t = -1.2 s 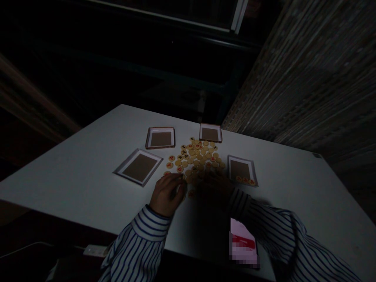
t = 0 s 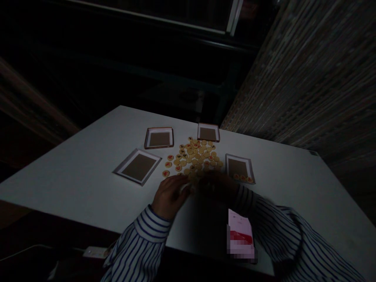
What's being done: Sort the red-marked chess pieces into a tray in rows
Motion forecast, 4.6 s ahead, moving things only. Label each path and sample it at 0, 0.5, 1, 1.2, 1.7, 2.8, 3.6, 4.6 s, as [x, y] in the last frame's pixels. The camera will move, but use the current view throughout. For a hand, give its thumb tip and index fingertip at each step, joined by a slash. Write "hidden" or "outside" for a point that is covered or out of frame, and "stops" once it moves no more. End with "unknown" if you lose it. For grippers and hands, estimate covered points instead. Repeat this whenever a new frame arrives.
round wooden chess piece with red mark: hidden hidden hidden hidden hidden [218, 165] [239, 153] [242, 149]
left hand: [187, 189]/[189, 181] [197, 194]/[198, 184] [199, 194]/[201, 185] [198, 193]/[200, 186] [200, 194]/[200, 188] [219, 170]/[218, 162] [239, 157]/[238, 150] [242, 154]/[243, 146]
right hand: [201, 189]/[200, 188] [201, 192]/[198, 191] [201, 191]/[200, 191] [201, 191]/[200, 190] [202, 189]/[200, 189] [242, 161]/[238, 160] [246, 153]/[244, 154] [248, 151]/[246, 151]

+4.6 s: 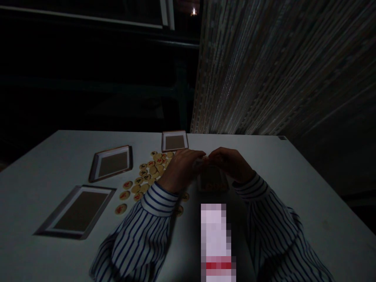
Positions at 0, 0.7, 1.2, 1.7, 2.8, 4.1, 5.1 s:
left hand: [206, 165]/[205, 156] [204, 161]/[205, 162] [202, 159]/[205, 159] [203, 160]/[206, 162] [204, 161]/[205, 161] [205, 162]/[207, 165] [201, 162]/[202, 165]
right hand: [210, 161]/[210, 160] [208, 163]/[207, 163] [208, 163]/[207, 161] [208, 163]/[207, 161] [207, 164]/[209, 164] [207, 165]/[205, 164] [201, 168]/[202, 168]

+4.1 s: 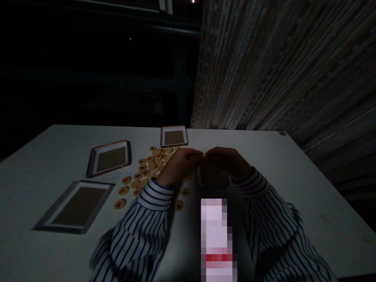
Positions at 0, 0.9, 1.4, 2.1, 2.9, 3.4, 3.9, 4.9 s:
left hand: [205, 157]/[207, 160] [201, 157]/[201, 161] [198, 159]/[199, 163] [197, 166]/[198, 166] stops
right hand: [207, 160]/[205, 159] [201, 163]/[202, 163] [203, 167]/[203, 166] [204, 178]/[204, 177] unknown

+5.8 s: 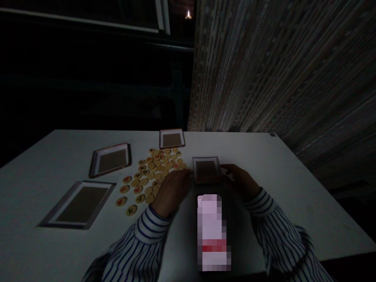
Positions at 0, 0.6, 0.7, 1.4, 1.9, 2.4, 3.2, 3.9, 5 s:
left hand: [189, 178]/[192, 173] [193, 187]/[196, 183] [194, 187]/[196, 183] [194, 187]/[197, 181] [193, 187]/[197, 182] [193, 188]/[197, 184] [193, 188]/[197, 182] [193, 186]/[195, 183] [189, 180]/[190, 174]
right hand: [223, 177]/[220, 166] [222, 181]/[217, 175] [222, 181]/[216, 175] [214, 182]/[211, 175] [215, 183]/[211, 176] [212, 184]/[207, 175] [209, 185]/[204, 176] [224, 184]/[220, 175] [229, 174]/[227, 171]

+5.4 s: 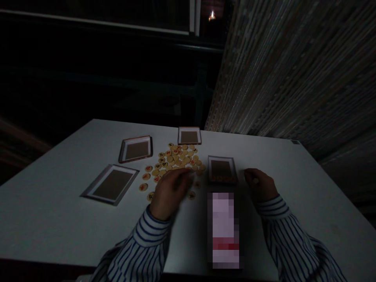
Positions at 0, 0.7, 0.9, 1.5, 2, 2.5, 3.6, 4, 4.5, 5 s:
round wooden chess piece with red mark: hidden hidden hidden hidden hidden hidden hidden hidden [193, 166] [211, 162]
left hand: [187, 177]/[189, 171] [165, 174]/[168, 169] [168, 177]/[172, 173] [179, 171]/[184, 166] [180, 171]/[183, 169] [183, 175]/[187, 172] [185, 176]/[189, 175] [184, 176]/[188, 173] [190, 172]/[193, 167] [209, 165]/[210, 159]
right hand: [246, 175]/[244, 172] [208, 184]/[207, 183] [197, 185]/[197, 181] [188, 187]/[186, 177] [190, 186]/[186, 176] [190, 176]/[191, 176] [193, 169]/[194, 172] [203, 166]/[203, 168] [214, 161]/[214, 163] [217, 162]/[218, 162]

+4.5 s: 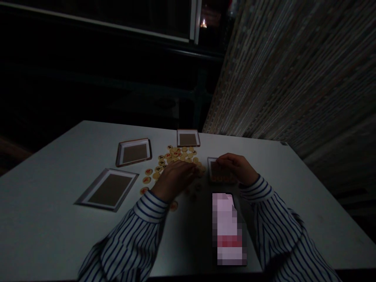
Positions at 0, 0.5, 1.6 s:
round wooden chess piece with red mark: [197, 167] [214, 163] [217, 154]
left hand: [194, 173]/[196, 168] [212, 165]/[212, 160] [217, 154]/[217, 155]
right hand: [218, 162]/[217, 164] [220, 163]/[220, 163] [220, 158]/[218, 154]

